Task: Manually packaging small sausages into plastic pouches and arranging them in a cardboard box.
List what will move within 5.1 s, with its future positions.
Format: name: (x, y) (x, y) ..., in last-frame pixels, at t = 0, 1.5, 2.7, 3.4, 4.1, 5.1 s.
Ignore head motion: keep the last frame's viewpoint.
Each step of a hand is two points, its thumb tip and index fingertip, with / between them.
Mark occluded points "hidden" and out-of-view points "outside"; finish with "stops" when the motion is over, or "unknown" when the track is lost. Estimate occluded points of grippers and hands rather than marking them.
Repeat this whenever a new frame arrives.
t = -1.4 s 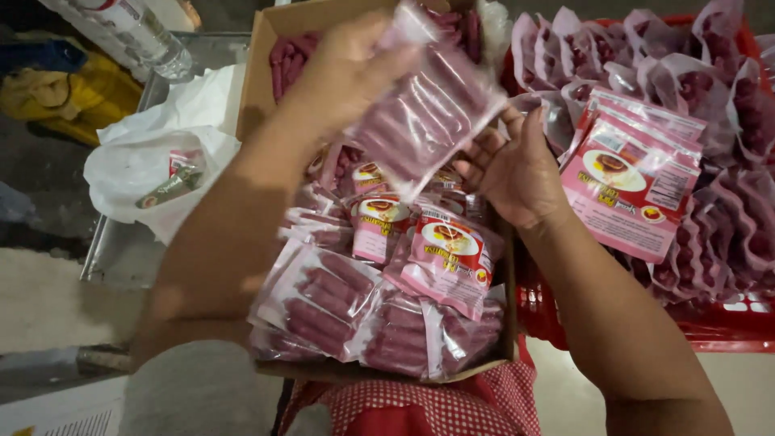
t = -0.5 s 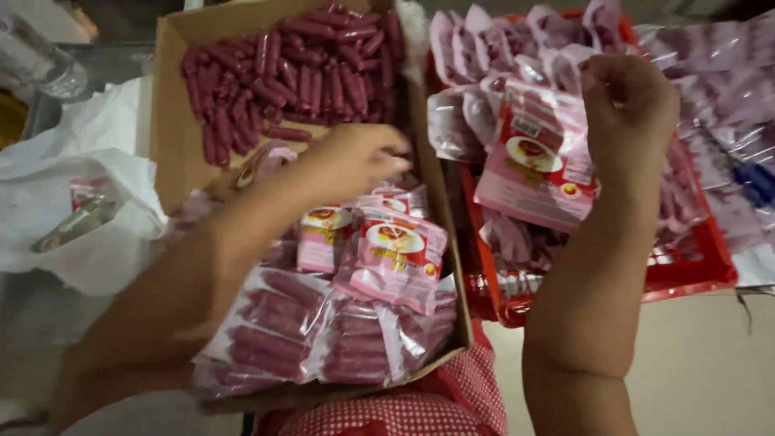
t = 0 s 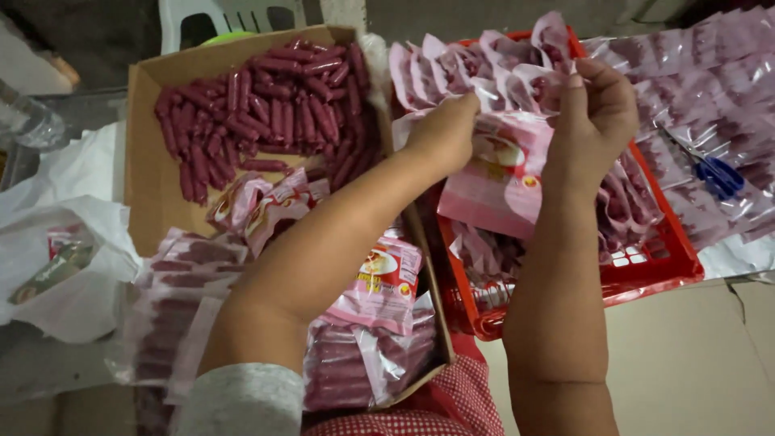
pink printed sausage pouch: (496, 172) (420, 134) (421, 147) (438, 120) (433, 122) (378, 170)
handful of small red sausages: hidden hidden hidden hidden (354, 159) (351, 194)
left hand: (458, 136)/(470, 125) (429, 133)/(420, 126) (436, 138)/(432, 126) (372, 174)/(345, 152) (356, 147)/(348, 146) (343, 238)/(351, 211)
right hand: (577, 73)/(577, 70) (427, 132)/(436, 129) (438, 121)/(429, 124) (468, 119)/(459, 106) (462, 119)/(451, 106) (397, 154)/(387, 134)

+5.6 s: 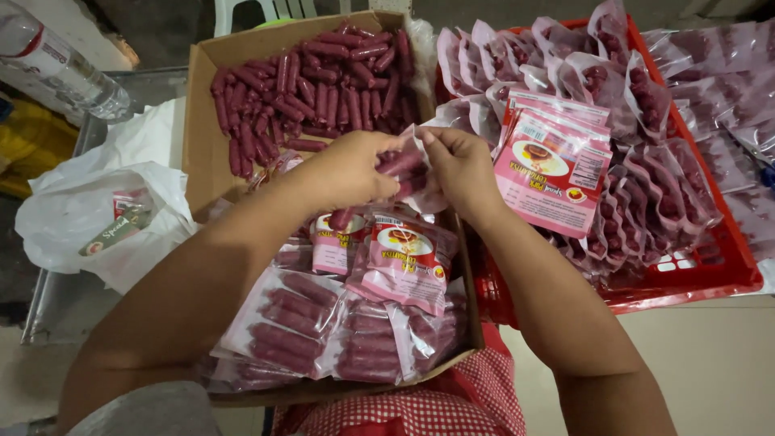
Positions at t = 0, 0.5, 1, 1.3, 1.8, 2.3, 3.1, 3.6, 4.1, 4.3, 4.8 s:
pink printed sausage pouch: (419, 167) (442, 155) (419, 164) (413, 143) (414, 145) (440, 98) (484, 68) (445, 90) (446, 110) (444, 108) (438, 98)
handful of small red sausages: (397, 170) (429, 145) (404, 155) (407, 155) (409, 154) (427, 120) (469, 83) (439, 110) (437, 133) (438, 131) (434, 116)
small red sausage: hidden hidden hidden hidden hidden hidden (372, 129) (360, 58) (432, 87) (456, 86) (449, 79)
left hand: (400, 190)/(407, 146) (425, 147)/(437, 130) (409, 163)/(404, 149) (360, 39)/(368, 39) (392, 92)/(391, 96) (411, 84)/(443, 42) (376, 147)/(381, 142) (345, 56)/(346, 34) (419, 105)/(426, 87) (424, 75)/(399, 34) (408, 18)/(416, 62)
right hand: (424, 139)/(410, 134) (454, 117)/(443, 120) (419, 136)/(413, 125) (419, 93)/(416, 100) (412, 93)/(402, 100) (471, 69)/(484, 39) (481, 94)/(473, 59) (492, 82)/(440, 80) (467, 98)/(436, 91) (455, 106)/(443, 88) (471, 87)/(442, 88)

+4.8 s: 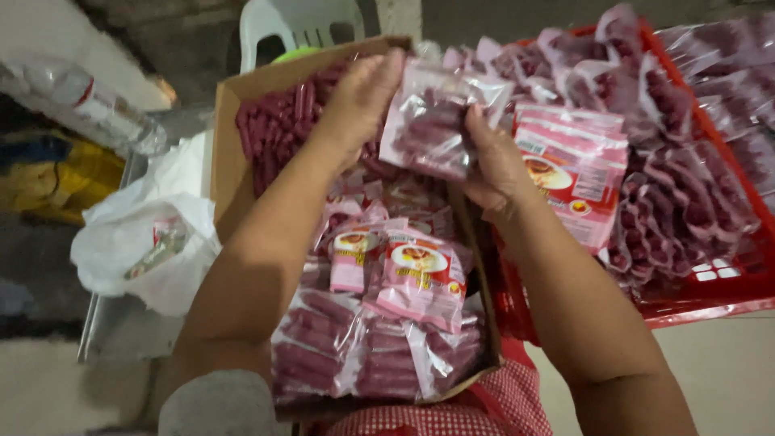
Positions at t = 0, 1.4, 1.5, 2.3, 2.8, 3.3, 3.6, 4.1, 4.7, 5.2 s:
pink printed sausage pouch: (441, 119) (310, 227) (310, 227) (310, 227) (310, 227) (310, 227) (310, 227) hidden hidden hidden
pink printed sausage pouch: (564, 184) (564, 184) (564, 184) (552, 185) (537, 197) (429, 183) (420, 183) (452, 136) (489, 126) (499, 124)
left hand: (396, 54)/(413, 89) (344, 266)/(352, 267) (337, 282)/(354, 262) (348, 318)/(364, 295) (397, 264)/(415, 201) (404, 183)/(400, 174) (429, 203)/(424, 202) (471, 131)/(458, 115) (499, 100)/(478, 107) (384, 116)/(372, 109)
right hand: (469, 108)/(443, 110) (555, 101)/(548, 90) (538, 172)/(535, 162) (515, 231)/(515, 223) (556, 191)/(555, 181) (465, 182)/(489, 143) (449, 179)/(443, 187) (456, 113)/(480, 136) (498, 115)/(502, 123) (516, 109)/(513, 106)

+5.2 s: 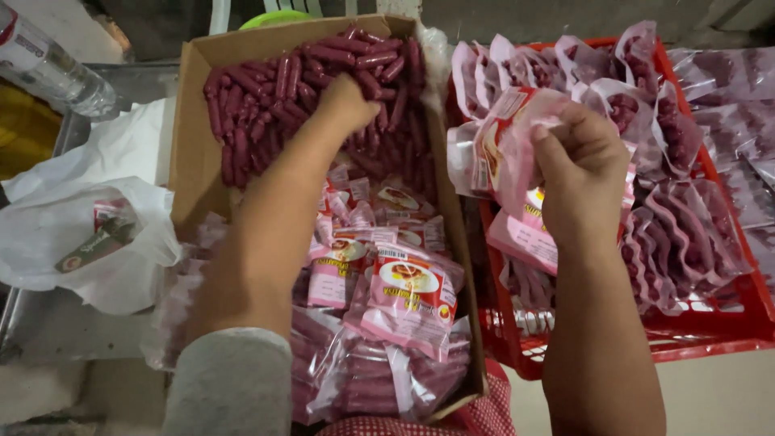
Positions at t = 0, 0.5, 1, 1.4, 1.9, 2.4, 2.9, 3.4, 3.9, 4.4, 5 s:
pink printed sausage pouch: (518, 143) (520, 132) (485, 165) (487, 162) (452, 156) (439, 179) (410, 187) (418, 191) (417, 188) (410, 206) (427, 163)
handful of small red sausages: hidden (360, 106) (359, 100) (360, 119) (400, 189) (391, 183) (391, 185) (402, 175) (411, 182) (410, 217) (432, 172)
left hand: (378, 106)/(365, 97) (387, 114)/(362, 93) (371, 113)/(361, 108) (371, 115)/(372, 98) (407, 190)/(431, 146) (401, 199)/(419, 136) (381, 196)/(394, 158) (397, 183)/(403, 161) (389, 190)/(399, 173) (413, 178)/(425, 159) (397, 168)/(436, 121)
right hand: (539, 128)/(538, 126) (531, 137)/(528, 122) (491, 150)/(484, 124) (500, 148)/(487, 152) (460, 147)/(456, 117) (433, 146)/(419, 131) (425, 155)/(412, 141) (436, 154)/(417, 141) (448, 149)/(429, 136) (457, 166)/(460, 117) (447, 180)/(433, 157)

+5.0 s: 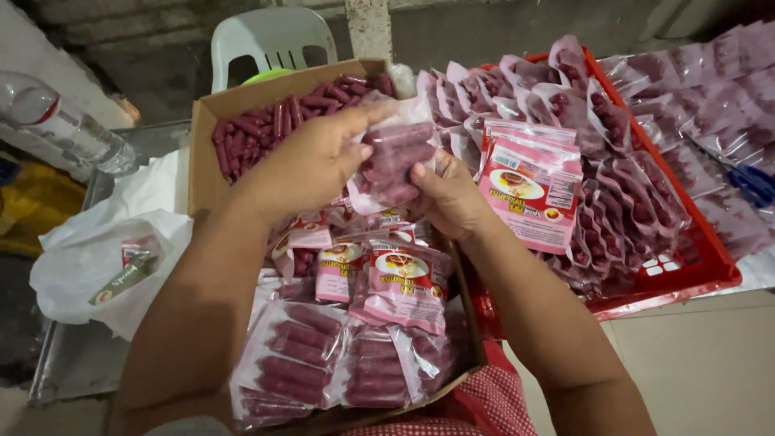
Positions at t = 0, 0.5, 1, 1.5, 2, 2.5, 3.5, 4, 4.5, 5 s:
pink printed sausage pouch: (395, 157) (398, 167) (401, 163) (417, 163) (398, 171) (350, 271) stops
pink printed sausage pouch: (529, 194) (529, 194) (529, 194) (529, 194) (529, 194) (529, 194) (523, 191) (470, 190) (430, 114) (454, 158)
handful of small red sausages: (397, 161) (400, 169) (395, 176) (404, 177) (395, 183) hidden hidden hidden hidden hidden
left hand: (364, 152)/(389, 116) (377, 132)/(380, 109) (372, 104)/(374, 100) (398, 157)/(387, 154) (382, 142)/(366, 156) (293, 162)/(281, 182) (398, 292)/(403, 278) (444, 196)/(438, 186) (436, 189)/(430, 150) (452, 140)/(439, 139)
right hand: (413, 170)/(402, 155) (408, 176)/(402, 157) (425, 152)/(404, 148) (430, 144)/(403, 142) (415, 153)/(398, 158) (521, 219)/(521, 185) (568, 196)/(559, 191) (468, 187)/(491, 176) (436, 135)/(424, 142) (463, 124)/(466, 153)

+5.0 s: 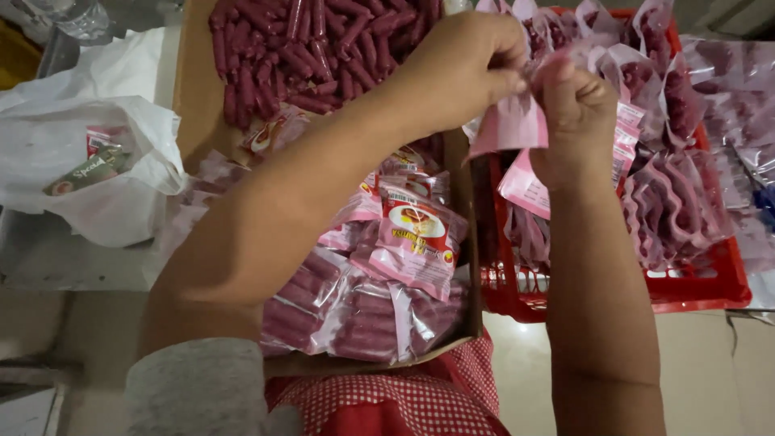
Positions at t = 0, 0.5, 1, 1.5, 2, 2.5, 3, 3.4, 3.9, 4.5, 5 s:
pink printed sausage pouch: (518, 107) (608, 86) (577, 76) (558, 84) (504, 114) (473, 134) (457, 138) (450, 149) (461, 134) (505, 111) (499, 119)
handful of small red sausages: hidden hidden hidden (404, 98) (410, 90) (430, 144) (443, 161) (424, 140) (458, 131) (500, 127) (490, 131)
left hand: (523, 83)/(510, 78) (435, 93)/(418, 85) (423, 96)/(401, 80) (413, 90)/(401, 77) (422, 87)/(448, 45) (445, 134)/(454, 115) (455, 158)/(450, 124) (435, 124)/(441, 110) (457, 119)/(472, 103) (380, 123)/(373, 109) (380, 58)/(388, 49)
right hand: (552, 64)/(540, 103) (639, 68)/(626, 78) (600, 58)/(589, 67) (579, 74)/(578, 70) (513, 95)/(514, 65) (471, 100)/(464, 82) (466, 100)/(455, 92) (467, 96)/(453, 89) (484, 93)/(470, 89) (543, 77)/(529, 75) (526, 87)/(508, 83)

